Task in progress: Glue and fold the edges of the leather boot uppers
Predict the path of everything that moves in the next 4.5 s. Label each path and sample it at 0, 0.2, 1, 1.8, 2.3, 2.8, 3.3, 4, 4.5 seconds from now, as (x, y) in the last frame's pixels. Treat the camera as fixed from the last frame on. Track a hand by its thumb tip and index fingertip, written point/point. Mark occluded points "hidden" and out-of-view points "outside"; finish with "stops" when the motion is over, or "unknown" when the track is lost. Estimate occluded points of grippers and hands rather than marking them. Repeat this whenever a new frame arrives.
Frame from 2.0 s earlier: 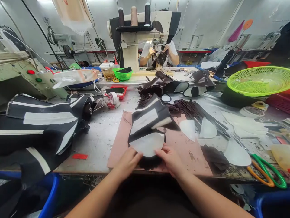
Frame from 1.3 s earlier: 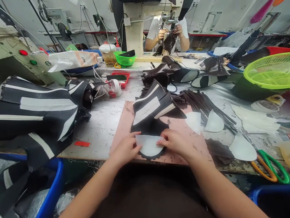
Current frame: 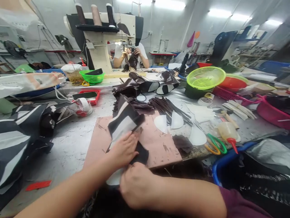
black boot upper with white strips: (126, 133) (112, 130) (112, 131) (111, 143) (111, 142) (112, 142) (112, 143) (112, 143) (111, 140)
white half-round toe stiffener: (116, 177) (112, 177) (113, 170) (114, 178) stops
glue bottle with red nozzle: (228, 133) (228, 133) (249, 116) (157, 120) (157, 116) (143, 112) (142, 111) (140, 110) (147, 117)
left hand: (137, 149)/(138, 138) (131, 144)/(134, 134) (133, 151)/(130, 132) (135, 160)/(128, 134) stops
right hand: (126, 187)/(128, 183) (115, 195)/(118, 173) (255, 105)/(234, 107) (156, 110)/(150, 114) (157, 105)/(152, 108) (136, 113)/(141, 111) (135, 112)/(142, 108) (133, 111)/(142, 108) (140, 117)/(147, 114)

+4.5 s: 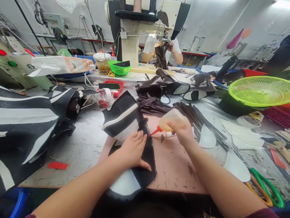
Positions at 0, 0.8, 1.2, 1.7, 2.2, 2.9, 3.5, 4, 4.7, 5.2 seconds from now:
black boot upper with white strips: (128, 138) (129, 135) (135, 135) (135, 130) (126, 137) (112, 147) (112, 145) stops
white half-round toe stiffener: (126, 183) (126, 181) (125, 183) (117, 161) (108, 141) (97, 116) (96, 116) (97, 116) stops
glue bottle with red nozzle: (170, 122) (184, 154) (220, 175) (278, 186) (288, 195) (185, 138) (180, 139) (182, 150) (191, 176) (199, 185)
left hand: (152, 170)/(146, 136) (151, 169)/(147, 136) (152, 148)/(142, 133) (146, 141)/(131, 136) unknown
right hand: (167, 122)/(174, 120) (181, 155)/(186, 147) (220, 174)/(211, 159) outside/(268, 174) outside/(277, 182) (181, 140)/(188, 132) (174, 142)/(184, 135) (176, 151)/(186, 144) (185, 178)/(191, 166) (195, 191)/(198, 172)

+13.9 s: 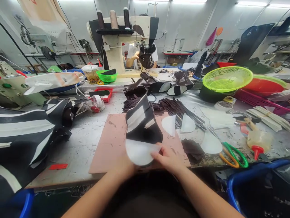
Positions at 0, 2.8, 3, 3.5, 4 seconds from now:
glue bottle with red nozzle: (259, 142) hidden (204, 109) (156, 110) (142, 108)
black boot upper with white strips: (142, 127) (113, 139) stops
white half-round toe stiffener: (141, 152) (118, 165) (112, 167) (103, 164) (105, 164)
left hand: (142, 158)/(140, 147) (135, 147)/(128, 128) (132, 151)/(130, 131) (124, 156)/(130, 133) (125, 156)/(130, 132)

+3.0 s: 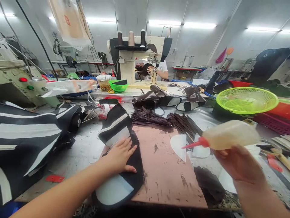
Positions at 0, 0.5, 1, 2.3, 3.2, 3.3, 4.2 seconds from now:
glue bottle with red nozzle: (228, 136) (151, 125) (136, 120) (136, 138) (157, 187) (165, 192) outside
black boot upper with white strips: (119, 151) (116, 153) (118, 151) (119, 148) (119, 143) (119, 142) hidden
white half-round toe stiffener: (113, 191) (105, 185) (107, 186) (108, 186) (109, 184) (108, 185) hidden
left hand: (136, 171)/(136, 146) (127, 177)/(136, 147) (128, 176)/(136, 147) (127, 178)/(136, 147) (130, 173)/(135, 150) (133, 166)/(131, 151) unknown
right hand: (228, 139)/(223, 133) (164, 129)/(164, 126) (147, 124)/(154, 120) (152, 141)/(159, 134) (167, 190)/(176, 176) (174, 191)/(179, 179) (266, 193)/(263, 183)

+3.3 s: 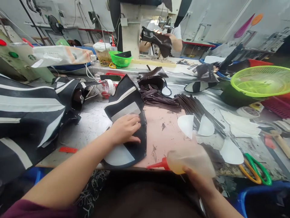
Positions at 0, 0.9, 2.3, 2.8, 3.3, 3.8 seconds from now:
glue bottle with red nozzle: (188, 162) (275, 166) (185, 118) (180, 122) (182, 136) (189, 161)
black boot upper with white strips: (126, 120) hidden (123, 131) (122, 131) (123, 130) (124, 127)
right hand: (182, 161)/(186, 151) (273, 161)/(268, 154) (178, 118)/(185, 116) (173, 122)/(182, 118) (176, 137)/(184, 130) (183, 164)/(194, 154)

